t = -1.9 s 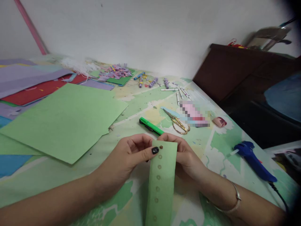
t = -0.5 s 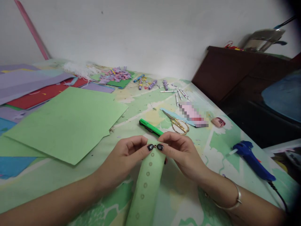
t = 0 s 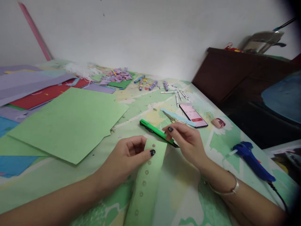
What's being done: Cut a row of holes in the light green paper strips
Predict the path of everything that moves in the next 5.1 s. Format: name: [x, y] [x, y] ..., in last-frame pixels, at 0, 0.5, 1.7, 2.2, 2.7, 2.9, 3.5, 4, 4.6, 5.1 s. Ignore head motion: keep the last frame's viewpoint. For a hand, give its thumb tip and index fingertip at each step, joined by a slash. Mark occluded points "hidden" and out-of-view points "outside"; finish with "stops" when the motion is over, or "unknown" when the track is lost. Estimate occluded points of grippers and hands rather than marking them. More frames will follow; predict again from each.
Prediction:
light green paper strip with circles: [146, 182] [142, 180] [114, 104] [133, 108] [139, 115] [141, 115] [143, 119] [141, 117] [138, 114] [136, 118]
gold-handled scissors: [175, 121] [175, 123] [175, 166] [177, 165] [177, 166] [177, 167] [175, 167] [174, 166] [171, 166] [170, 162]
left hand: [158, 151]/[155, 155] [153, 145]/[151, 148] [113, 141]/[134, 135] [115, 146]/[128, 143] [118, 147]/[131, 144] [120, 146]/[132, 145] [121, 147]/[132, 146] [119, 146]/[133, 146] [120, 147]/[131, 145] [124, 141]/[132, 136]
right hand: [170, 128]/[165, 131] [178, 127]/[177, 124] [162, 185]/[168, 175] [163, 179]/[160, 175] [168, 184]/[158, 176] [167, 185]/[157, 176] [163, 187]/[156, 174] [163, 189]/[155, 174] [161, 188]/[153, 174] [159, 179]/[153, 168]

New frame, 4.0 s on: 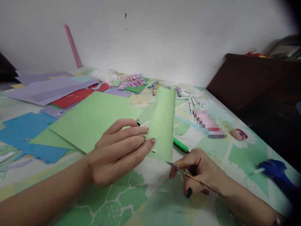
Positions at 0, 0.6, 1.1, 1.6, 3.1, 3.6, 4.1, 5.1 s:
light green paper strip with circles: [162, 124] [159, 120] [156, 124] [160, 132] [179, 129] [178, 129] [181, 128] [151, 164]
gold-handled scissors: [192, 176] [188, 176] [187, 171] [185, 166] [180, 154] [180, 154] [182, 153] [195, 129]
left hand: [143, 149]/[153, 151] [143, 150]/[151, 149] [144, 144]/[152, 141] [149, 138]/[155, 140] [157, 142]/[170, 140] [157, 143]/[169, 141] [159, 139]/[168, 144] [151, 129]/[150, 133]
right hand: [180, 198]/[170, 182] [178, 197]/[168, 181] [177, 187]/[168, 175] [171, 178]/[170, 171] [176, 160]/[184, 147] [176, 160]/[183, 147] [176, 157]/[183, 146] [197, 135]/[195, 131]

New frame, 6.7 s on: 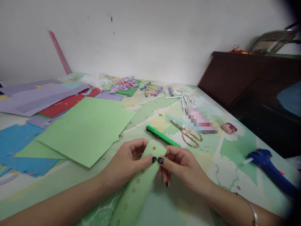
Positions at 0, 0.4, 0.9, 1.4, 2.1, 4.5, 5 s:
light green paper strip with circles: [139, 185] [140, 185] [142, 192] [147, 193] stops
left hand: [159, 157]/[156, 156] [157, 158]/[155, 153] [156, 167]/[152, 157] [156, 169]/[153, 158] [155, 153]/[152, 154] unknown
right hand: [158, 160]/[160, 166] [157, 160]/[158, 167] [154, 164]/[159, 170] [154, 167]/[159, 171] [157, 160]/[161, 167] [155, 159]/[158, 161] [154, 158]/[157, 162]

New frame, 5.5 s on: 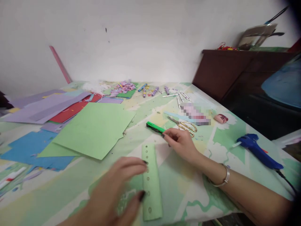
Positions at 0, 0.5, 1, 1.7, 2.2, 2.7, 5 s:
green utility knife: [159, 129] [162, 130] [161, 121] [169, 129] [162, 131] [161, 132] [161, 134]
left hand: [143, 192]/[146, 171] [155, 195]/[164, 181] [152, 184]/[159, 172] unknown
right hand: [164, 135]/[163, 139] [167, 136]/[174, 137] [156, 127]/[160, 129] [156, 142]/[151, 138] [158, 145]/[152, 136] [159, 146]/[151, 135] [159, 141]/[153, 139]

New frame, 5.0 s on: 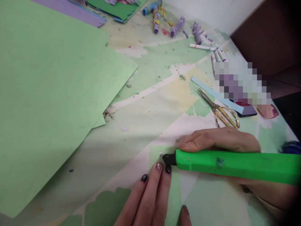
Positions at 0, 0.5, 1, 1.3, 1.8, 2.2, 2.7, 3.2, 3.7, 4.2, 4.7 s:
light green paper strip with circles: [174, 198] [174, 198] [172, 196] [171, 186] [168, 191] [168, 191] [168, 191] [168, 191] [168, 191] [173, 190] [184, 189]
green utility knife: [238, 164] [239, 160] [252, 160] [271, 149] [282, 182] [276, 182] [272, 187] [271, 186] [265, 185] [276, 190] [285, 174]
right hand: [202, 160]/[185, 152] [196, 166]/[185, 144] [197, 161]/[188, 141] [197, 153]/[193, 151] [192, 161]/[177, 145] [189, 160]/[174, 148] [190, 155]/[168, 153] [189, 156]/[171, 156] [190, 155]/[170, 156] [186, 159]/[170, 160] [182, 157]/[171, 152]

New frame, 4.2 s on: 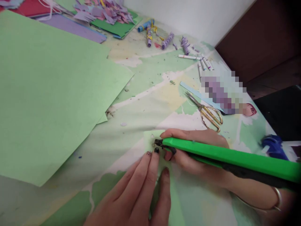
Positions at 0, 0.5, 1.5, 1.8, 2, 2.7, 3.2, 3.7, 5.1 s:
light green paper strip with circles: [164, 173] [173, 172] [177, 172] stops
green utility knife: [233, 159] [237, 147] [235, 149] [233, 152] [238, 152] [237, 154] [243, 152] [241, 147] [238, 154]
left hand: [153, 194]/[166, 173] [172, 206]/[176, 191] [178, 201]/[168, 176] [178, 202]/[170, 176] [187, 215]/[181, 180] [166, 186]/[165, 180] [167, 190]/[165, 184] [175, 195]/[184, 175] [150, 126]/[151, 126]
right hand: [174, 147]/[161, 148] [170, 144]/[161, 140] [172, 148]/[158, 141] [175, 147]/[158, 142] [173, 147]/[158, 141] [174, 148]/[158, 148] [171, 147]/[156, 146] [170, 147]/[157, 140] [168, 151]/[156, 147]

